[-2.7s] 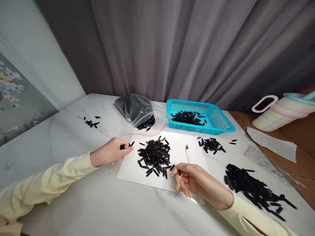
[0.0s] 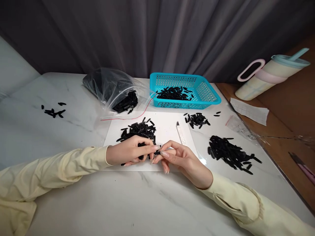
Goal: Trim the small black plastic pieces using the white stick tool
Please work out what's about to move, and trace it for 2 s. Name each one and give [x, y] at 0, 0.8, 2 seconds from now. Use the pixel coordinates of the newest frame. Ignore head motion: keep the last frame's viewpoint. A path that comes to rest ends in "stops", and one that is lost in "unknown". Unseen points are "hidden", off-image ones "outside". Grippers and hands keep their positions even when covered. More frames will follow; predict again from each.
handful of black plastic pieces: [141, 149] [141, 157] [141, 156]

